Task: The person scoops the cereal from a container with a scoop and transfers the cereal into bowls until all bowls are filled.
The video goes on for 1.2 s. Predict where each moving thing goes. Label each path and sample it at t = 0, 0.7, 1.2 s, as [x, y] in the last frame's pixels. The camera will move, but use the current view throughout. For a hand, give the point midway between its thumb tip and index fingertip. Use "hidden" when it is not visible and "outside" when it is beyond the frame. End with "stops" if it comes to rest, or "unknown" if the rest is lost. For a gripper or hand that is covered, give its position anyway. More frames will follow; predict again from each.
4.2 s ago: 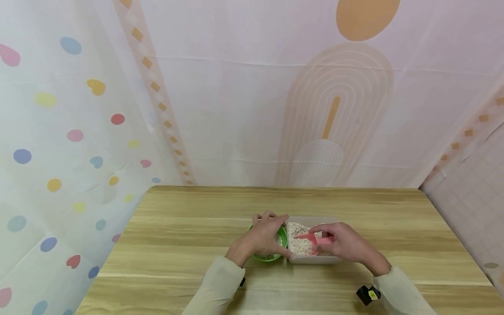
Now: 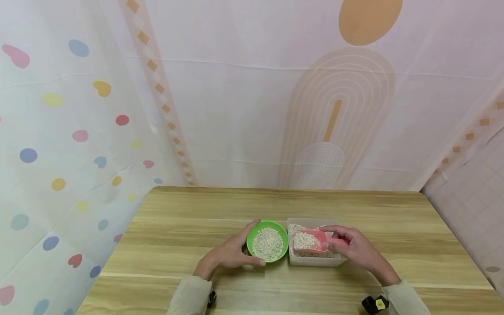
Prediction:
pink plastic scoop: [315, 242] [315, 240] [320, 230]
right hand: [310, 236] [311, 234] [316, 227]

